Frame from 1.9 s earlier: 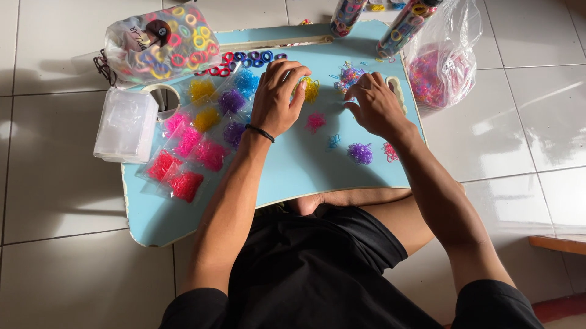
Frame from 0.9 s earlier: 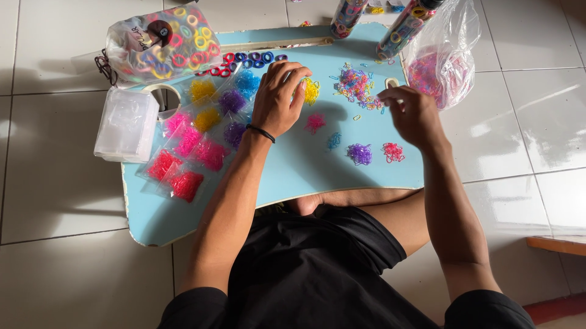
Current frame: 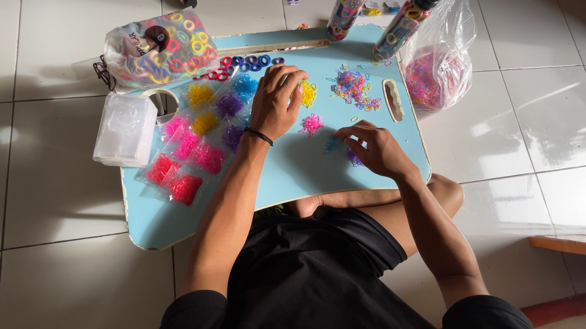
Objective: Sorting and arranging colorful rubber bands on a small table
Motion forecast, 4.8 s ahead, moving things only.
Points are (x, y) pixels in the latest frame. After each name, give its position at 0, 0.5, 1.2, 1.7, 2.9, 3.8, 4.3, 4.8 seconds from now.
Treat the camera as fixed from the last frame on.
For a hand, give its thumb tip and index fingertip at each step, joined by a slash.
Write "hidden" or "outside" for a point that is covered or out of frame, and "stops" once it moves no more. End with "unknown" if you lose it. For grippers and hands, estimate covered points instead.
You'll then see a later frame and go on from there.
right hand: (350, 141)/(339, 133) (378, 104)/(368, 98) (374, 108)/(364, 103) (379, 111)/(369, 106) (372, 95)/(369, 83) (363, 101)/(353, 93) (362, 100)/(351, 93) (360, 103)/(349, 97)

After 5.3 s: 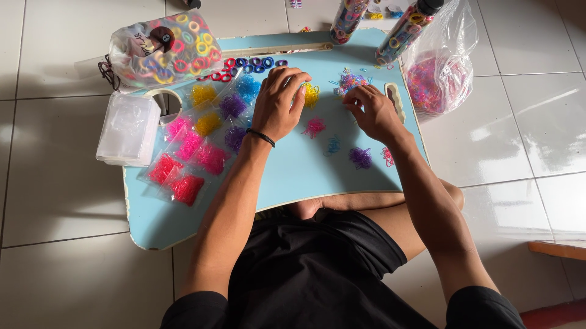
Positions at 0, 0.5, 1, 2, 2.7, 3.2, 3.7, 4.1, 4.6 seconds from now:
small blue rubber band: hidden (353, 104) (351, 114) (333, 132) (330, 145) hidden hidden hidden hidden
right hand: (348, 107)/(346, 102) (361, 103)/(354, 98) (365, 114)/(352, 108) (347, 130)/(332, 123) (332, 146)/(331, 146) (369, 101)/(367, 96) (349, 90)/(348, 88) (347, 93)/(347, 89) (355, 87)/(354, 88)

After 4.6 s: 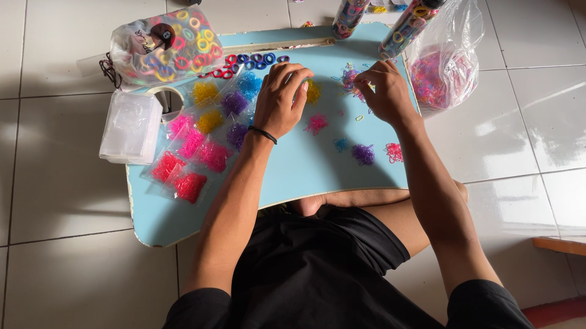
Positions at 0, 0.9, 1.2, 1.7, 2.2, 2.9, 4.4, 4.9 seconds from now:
left hand: (302, 86)/(310, 78) (303, 86)/(310, 78) (303, 86)/(310, 78) (302, 86)/(309, 78) (302, 86)/(309, 78) (302, 85)/(310, 78) (306, 85)/(314, 78) (335, 77)/(343, 69)
right hand: (356, 82)/(355, 83) (362, 81)/(355, 78) (357, 81)/(357, 79) (369, 75)/(368, 77) (372, 75)/(365, 70) (338, 72)/(330, 66) (378, 119)/(375, 112) (419, 115)/(410, 121)

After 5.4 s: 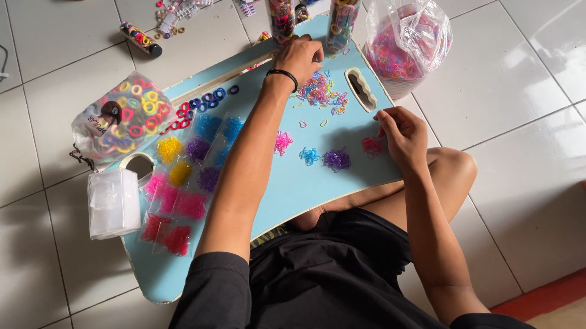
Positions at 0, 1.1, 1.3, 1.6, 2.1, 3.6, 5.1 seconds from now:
small blue rubber band: hidden hidden hidden (322, 90) (311, 147) hidden hidden
left hand: (317, 64)/(318, 63) (329, 72)/(326, 72) (330, 67)/(326, 70) (318, 91)/(315, 93) (307, 144)/(306, 146) (305, 77)/(307, 78) (305, 74)/(306, 76)

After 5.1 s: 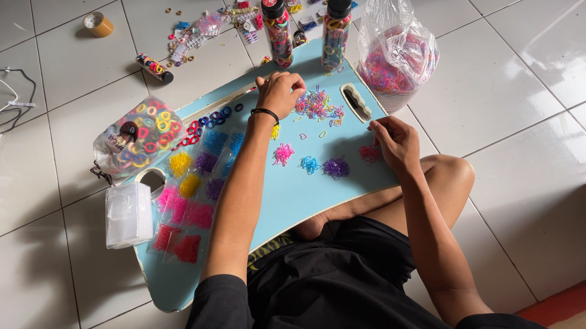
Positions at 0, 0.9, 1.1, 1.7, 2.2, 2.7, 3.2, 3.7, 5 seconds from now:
left hand: (302, 90)/(302, 92) (303, 141)/(301, 144) (303, 151)/(300, 153) (308, 147)/(314, 150) (294, 113)/(296, 114) (300, 151)/(302, 151) (296, 156)/(294, 155) (296, 152)/(294, 152) (312, 109)/(312, 92)

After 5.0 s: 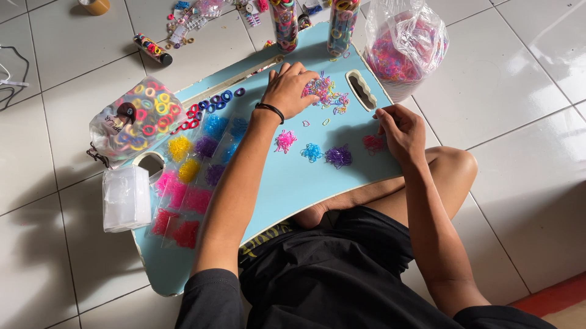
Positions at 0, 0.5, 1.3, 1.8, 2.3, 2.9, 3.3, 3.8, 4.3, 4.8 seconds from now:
left hand: (316, 96)/(317, 79) (315, 83)/(319, 80) (296, 88)/(297, 88) (292, 87)/(293, 89) (292, 86)/(289, 87) (294, 86)/(293, 86) (294, 85)/(291, 86) (293, 77)/(291, 80) (313, 71)/(314, 63) (302, 117)/(302, 120)

